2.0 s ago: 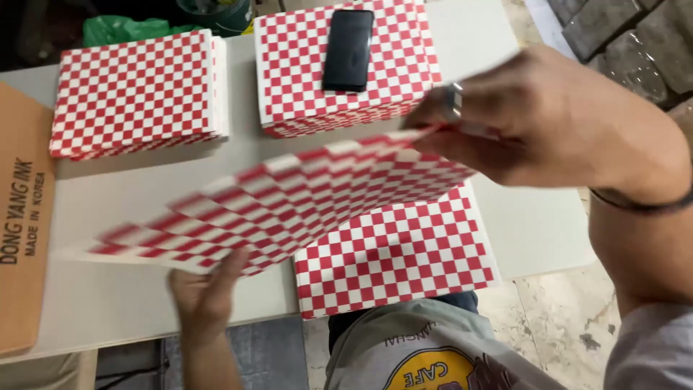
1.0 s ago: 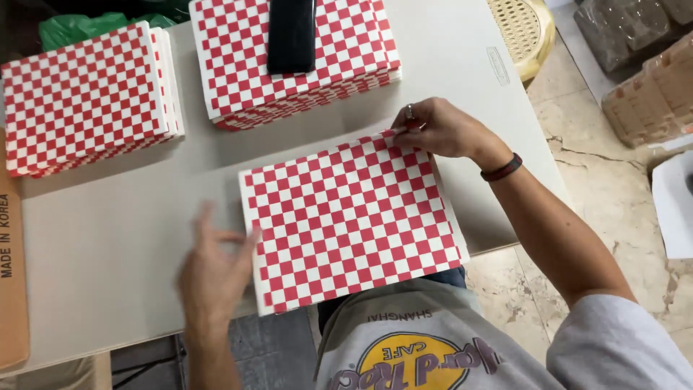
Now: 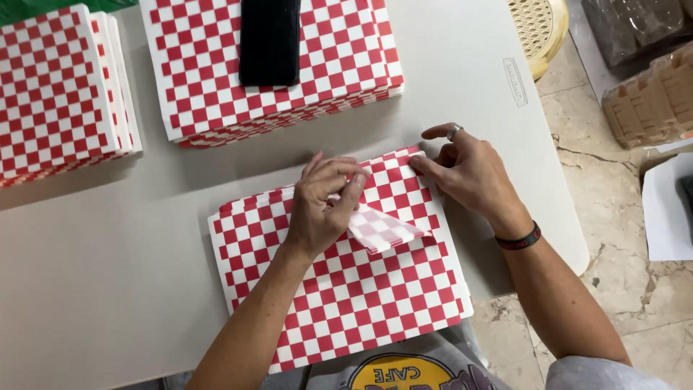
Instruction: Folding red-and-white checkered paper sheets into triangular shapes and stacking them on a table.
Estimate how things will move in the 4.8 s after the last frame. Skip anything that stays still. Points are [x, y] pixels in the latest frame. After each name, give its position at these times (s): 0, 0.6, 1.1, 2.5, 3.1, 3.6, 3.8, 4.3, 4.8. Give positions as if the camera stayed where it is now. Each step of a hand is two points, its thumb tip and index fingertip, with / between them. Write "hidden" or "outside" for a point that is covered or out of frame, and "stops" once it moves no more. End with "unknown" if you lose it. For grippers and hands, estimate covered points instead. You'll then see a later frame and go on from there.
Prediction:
left hand: [361, 180]/[358, 209] [354, 180]/[355, 187] [371, 187]/[356, 209] [373, 191]/[353, 207] [376, 191]/[355, 205] [360, 181]/[360, 207] [373, 188]/[357, 212] [372, 188]/[356, 205] [375, 198]/[366, 184]
right hand: [415, 159]/[427, 138] [416, 163]/[421, 146] [404, 169]/[425, 146] [414, 152]/[432, 156] [406, 167]/[437, 169] [413, 168]/[441, 168] [408, 169]/[439, 171] [402, 171]/[440, 172] [419, 159]/[434, 163]

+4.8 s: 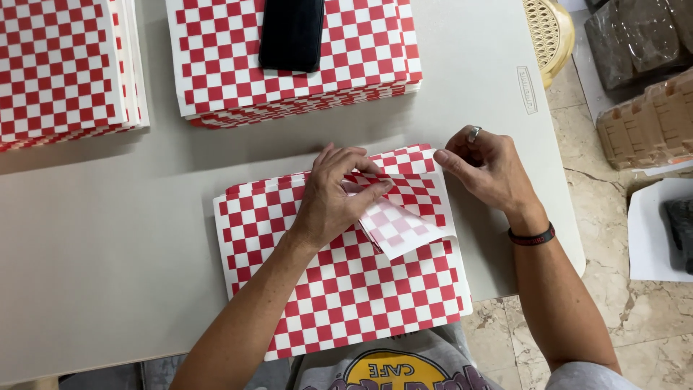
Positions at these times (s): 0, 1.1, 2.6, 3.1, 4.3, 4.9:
left hand: [386, 189]/[378, 175] [387, 180]/[367, 199] [314, 196]/[296, 149] [269, 291]/[218, 246] [232, 278]/[226, 245] [346, 178]/[364, 162]
right hand: [433, 154]/[446, 160] [418, 161]/[451, 167] [438, 208]/[434, 214] [420, 211]/[412, 205] [424, 212]/[420, 209] [415, 239]/[421, 236]

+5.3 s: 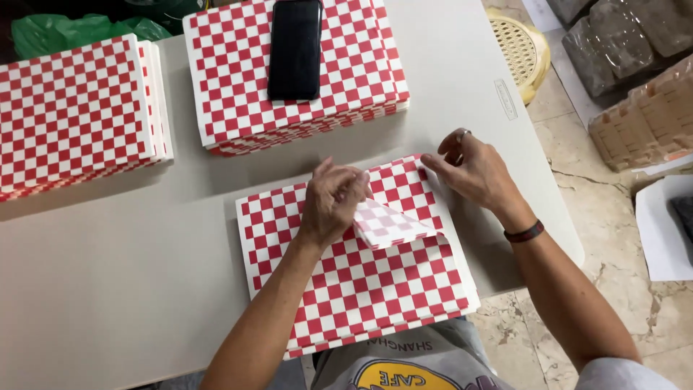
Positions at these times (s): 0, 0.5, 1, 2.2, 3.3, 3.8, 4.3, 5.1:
left hand: [364, 177]/[361, 202] [373, 185]/[370, 196] [374, 186]/[366, 200] [391, 204]/[388, 204] [385, 199]/[377, 211] [388, 199]/[387, 198] [396, 200]/[388, 206] [396, 201]/[394, 203]
right hand: [423, 158]/[443, 154] [411, 163]/[438, 162] [409, 168]/[439, 174] [417, 171]/[427, 188] [410, 180]/[431, 193] [415, 174]/[425, 186] [408, 183]/[428, 193] [414, 193]/[418, 170]

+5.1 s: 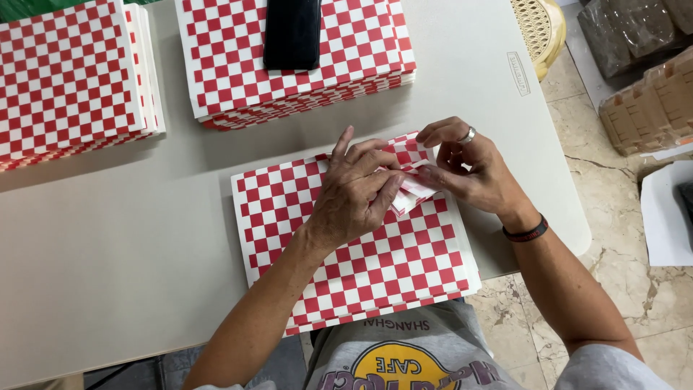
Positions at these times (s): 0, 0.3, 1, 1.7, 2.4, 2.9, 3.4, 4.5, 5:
bunch of red-and-white checkered paper sheets: [353, 234] [352, 234] [352, 233] [354, 231] [358, 237] [350, 228] [345, 239] [367, 205] [364, 195]
left hand: [401, 178]/[398, 181] [399, 177]/[399, 177] [398, 173]/[398, 176] [398, 187]/[407, 172] [372, 177]/[378, 126] [239, 222]/[193, 180] [247, 236]/[247, 222] [202, 262]/[194, 244] [266, 262]/[239, 227]
right hand: [420, 171]/[425, 146] [421, 166]/[419, 165] [417, 170]/[425, 168] [431, 162]/[426, 117] [425, 170]/[419, 109] [436, 151]/[458, 94] [427, 189]/[421, 186] [545, 158]/[540, 145] [473, 185]/[477, 154]

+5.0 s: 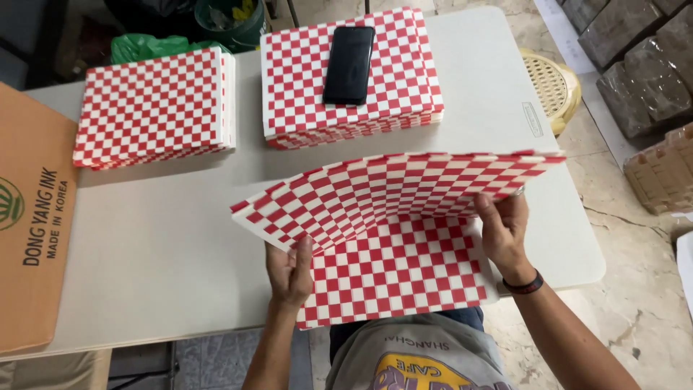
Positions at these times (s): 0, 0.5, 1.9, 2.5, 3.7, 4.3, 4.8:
bunch of red-and-white checkered paper sheets: [392, 195] [393, 182] [377, 230] [374, 238] [380, 234] [380, 238] [378, 231]
left hand: [308, 241]/[291, 209] [292, 239]/[278, 210] [296, 252]/[292, 241] [394, 177]/[415, 150] [417, 168]/[401, 187] [416, 171]/[408, 192] [417, 171]/[404, 191]
right hand: [486, 197]/[489, 171] [501, 193]/[503, 183] [449, 226]/[452, 233] [436, 229]/[446, 241] [460, 151]/[463, 142] [436, 162]/[452, 148] [462, 189]/[443, 166]

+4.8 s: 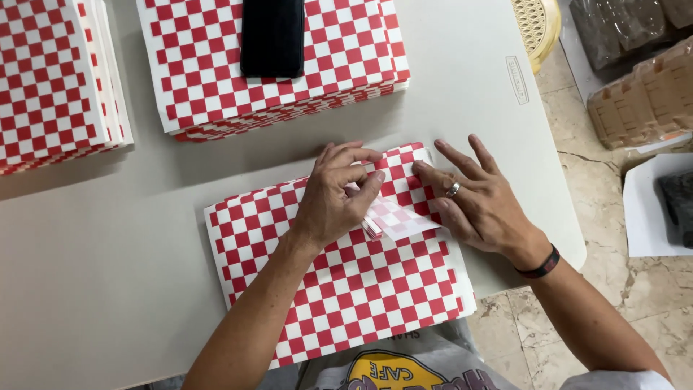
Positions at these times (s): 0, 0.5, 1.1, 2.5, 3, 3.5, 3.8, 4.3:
left hand: [383, 175]/[368, 199] [379, 181]/[367, 199] [381, 180]/[361, 199] [376, 178]/[366, 206] [370, 174]/[366, 178] [379, 181]/[360, 198] [371, 170]/[364, 204] [379, 180]/[360, 196]
right hand: [441, 200]/[415, 165] [472, 192]/[445, 150] [443, 206]/[417, 165] [454, 197]/[425, 155] [465, 197]/[435, 154] [464, 201]/[433, 157] [459, 199]/[429, 157] [467, 202]/[438, 157]

